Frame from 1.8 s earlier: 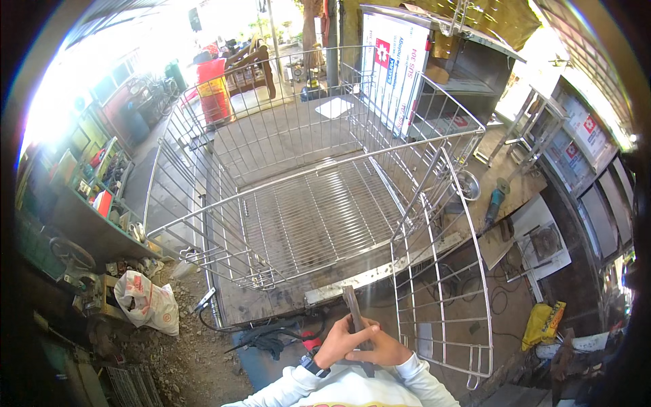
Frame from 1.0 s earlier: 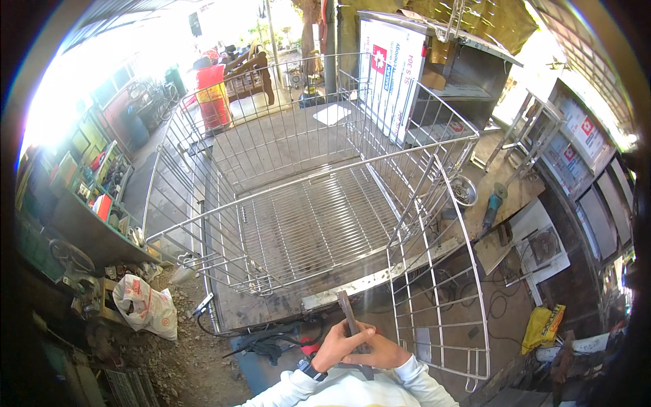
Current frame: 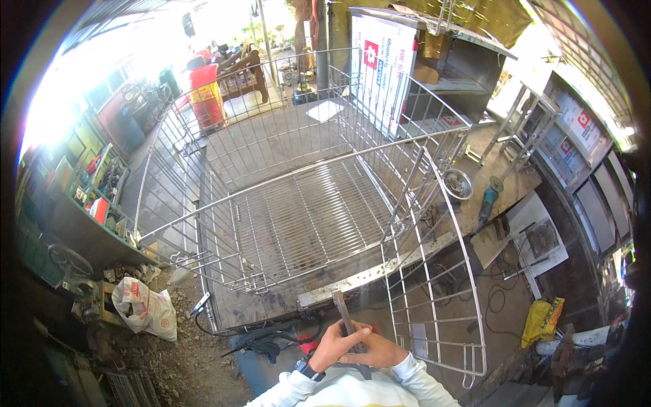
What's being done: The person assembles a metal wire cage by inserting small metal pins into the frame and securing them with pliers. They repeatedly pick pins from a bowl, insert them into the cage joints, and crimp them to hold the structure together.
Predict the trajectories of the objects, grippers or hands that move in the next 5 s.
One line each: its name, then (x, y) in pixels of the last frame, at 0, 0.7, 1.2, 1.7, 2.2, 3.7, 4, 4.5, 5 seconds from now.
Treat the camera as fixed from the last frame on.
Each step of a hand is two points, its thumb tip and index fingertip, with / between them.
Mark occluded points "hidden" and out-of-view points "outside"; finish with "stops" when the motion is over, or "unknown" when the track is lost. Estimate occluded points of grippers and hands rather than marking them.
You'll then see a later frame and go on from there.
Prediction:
rusty locking pliers: (350, 328) (319, 348) (319, 349) (319, 348) (320, 351) (324, 354) stops
left hand: (367, 331)/(364, 329) (227, 251)/(215, 235) (202, 240)/(206, 230) (195, 236)/(194, 228) (200, 240)/(194, 238) (210, 248)/(201, 235) (210, 249)/(204, 240) (211, 242)/(208, 231) (211, 246)/(204, 234)
right hand: (340, 360)/(336, 326) (301, 369)/(304, 353) (302, 368)/(305, 355) (305, 367)/(306, 354) (305, 371)/(308, 358) (311, 372)/(314, 362) stops

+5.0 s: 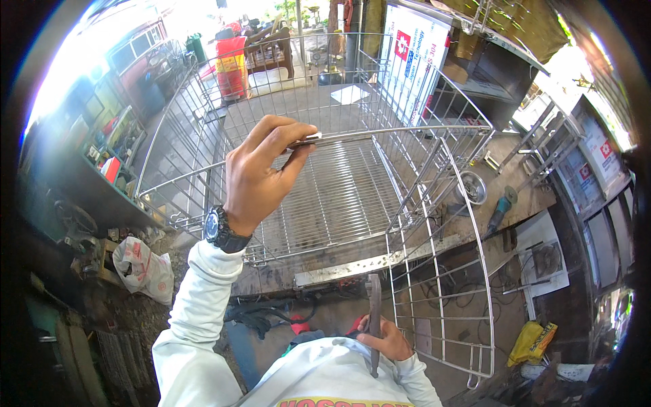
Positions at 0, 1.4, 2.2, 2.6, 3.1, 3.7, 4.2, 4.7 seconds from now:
rusty locking pliers: (374, 317) (370, 319) (412, 316) (397, 325) (369, 355) (376, 335) (384, 307) (399, 375)
small metal clip: (313, 135) (335, 326) (335, 326) (335, 326) (335, 326) hidden hidden hidden
left hand: (305, 151)/(311, 129) (319, 140)/(323, 124) (304, 316)/(300, 315) (310, 344)/(306, 344) (338, 346)/(337, 346) (339, 342)/(339, 337) (321, 323)/(322, 318) (324, 216)/(318, 204)
right hand: (360, 339)/(363, 328) (356, 338)/(359, 330) (396, 329)/(401, 328) (394, 342)/(404, 334) (360, 368)/(370, 364) (353, 377)/(360, 366) (373, 343)/(380, 320) (393, 402)/(408, 375)

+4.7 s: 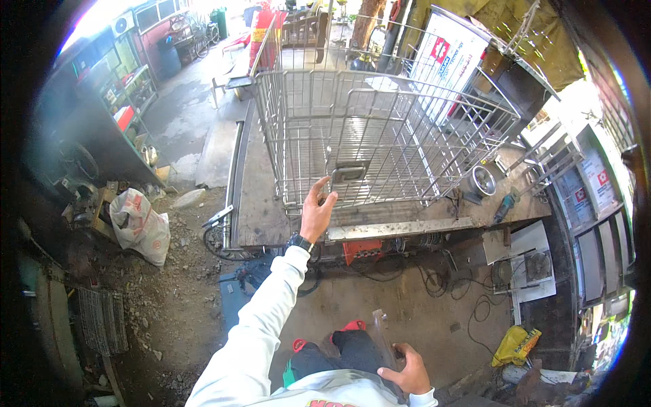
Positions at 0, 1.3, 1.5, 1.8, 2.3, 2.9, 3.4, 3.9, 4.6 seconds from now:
rusty locking pliers: (384, 346) (458, 234) (463, 227) (452, 223) (451, 224) (450, 229) (454, 226) (494, 147) (482, 124)
small metal clip: hidden (420, 83) (422, 87) (420, 83) (432, 88) (437, 86) (427, 85) (432, 78) (441, 67)
left hand: (334, 192)/(329, 182) (421, 84)/(421, 81) (420, 85)/(419, 83) (424, 87)/(414, 80) (430, 91)/(426, 86) (429, 93)/(440, 87) (427, 94)/(428, 81) (467, 162)/(458, 154) (494, 197)/(489, 185)
right hand: (378, 371)/(392, 348) (452, 251)/(447, 235) (458, 244)/(450, 230) (453, 243)/(444, 231) (452, 246)/(444, 232) (449, 249)/(443, 235) (460, 239)/(434, 234) (505, 190)/(476, 164) (490, 143)/(472, 146)

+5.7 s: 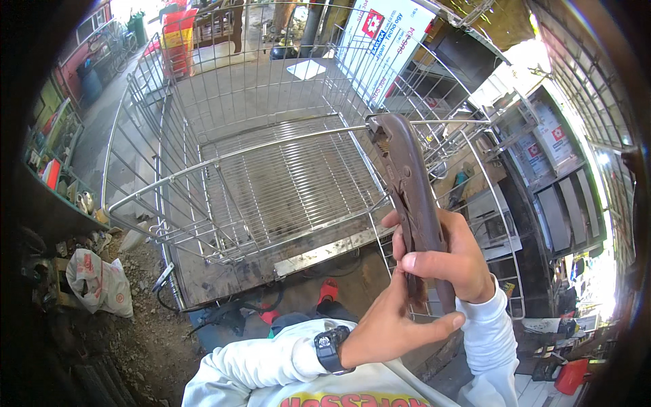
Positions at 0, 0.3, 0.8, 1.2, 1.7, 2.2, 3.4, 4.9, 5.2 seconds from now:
rusty locking pliers: (415, 203) (416, 199) (422, 195) (426, 194) (425, 187) (422, 190) (369, 195) (407, 210) (402, 204)
small metal clip: (371, 122) (371, 118) (379, 118) (383, 120) (368, 112) (373, 115) (353, 119) (382, 123) (379, 121)
left hand: (456, 319)/(424, 255) (393, 204)/(407, 206) (437, 164)/(433, 182) (450, 193)/(461, 212) (454, 188)/(449, 218) (452, 183)/(433, 216) (408, 263)/(378, 196) (374, 130)/(372, 115) (361, 121)/(360, 112)
right hand: (408, 260)/(393, 229) (408, 249)/(394, 223) (424, 307)/(396, 260) (434, 304)/(409, 271) (439, 306)/(420, 256) (428, 299)/(426, 253) (370, 272)/(362, 266) (400, 273)/(383, 230) (395, 265)/(377, 220)

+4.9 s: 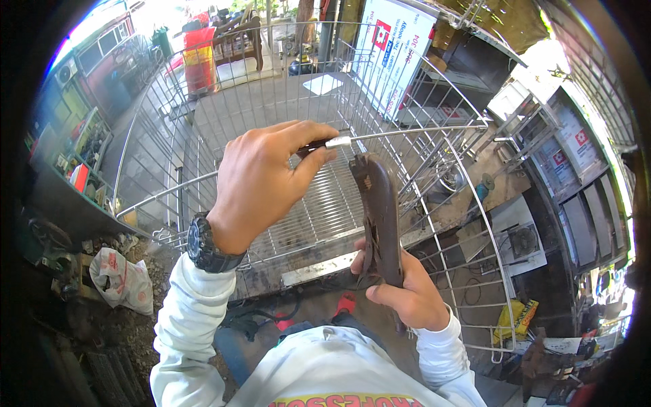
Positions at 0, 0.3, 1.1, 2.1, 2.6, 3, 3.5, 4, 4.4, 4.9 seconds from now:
rusty locking pliers: (384, 229) (379, 223) (356, 207) (356, 207) (356, 210) (361, 215) (360, 214) (354, 211) (353, 215) (377, 247)
left hand: (329, 150)/(330, 135) (318, 141)/(323, 132) (321, 128)/(317, 137) (325, 192)/(309, 170) (366, 300)/(372, 300) (374, 316)/(363, 317) (383, 225)/(352, 197) (380, 218)/(351, 189) (367, 240)/(348, 186) (400, 259)/(358, 222)
right hand: (371, 293)/(358, 249) (367, 285)/(355, 238) (347, 264)/(341, 226) (336, 244)/(341, 243) (363, 219)/(331, 237) (357, 292)/(336, 282) (358, 286)/(346, 268) (356, 273)/(345, 260) (355, 256)/(350, 240) (355, 308)/(345, 264)

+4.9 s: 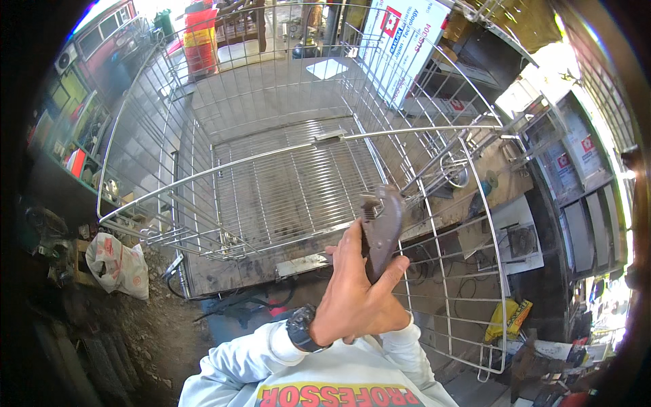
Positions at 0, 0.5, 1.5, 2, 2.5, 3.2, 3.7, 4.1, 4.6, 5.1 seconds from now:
rusty locking pliers: (376, 249) (376, 237) (367, 218) (350, 212) (347, 210) (349, 209) (334, 224) (308, 233) (277, 310) (316, 298)
small metal clip: (329, 136) (329, 136) (340, 127) (338, 123) (341, 122) (337, 124) (332, 133) (310, 135) hidden hidden
left hand: (400, 264)/(357, 220) (325, 132)/(333, 101) (325, 128)/(334, 133) (324, 124)/(329, 113) (324, 120)/(328, 112) (329, 118)/(333, 114) (324, 129)/(326, 126) (314, 131)/(314, 129) (262, 90)/(261, 95) (278, 299)/(293, 320)
right hand: (350, 312)/(342, 264) (361, 312)/(352, 246) (353, 301)/(342, 240) (342, 295)/(335, 246) (319, 283)/(324, 253) (322, 277)/(329, 253) (353, 310)/(322, 258) (323, 285)/(317, 264) (335, 296)/(323, 289) (340, 299)/(339, 306)

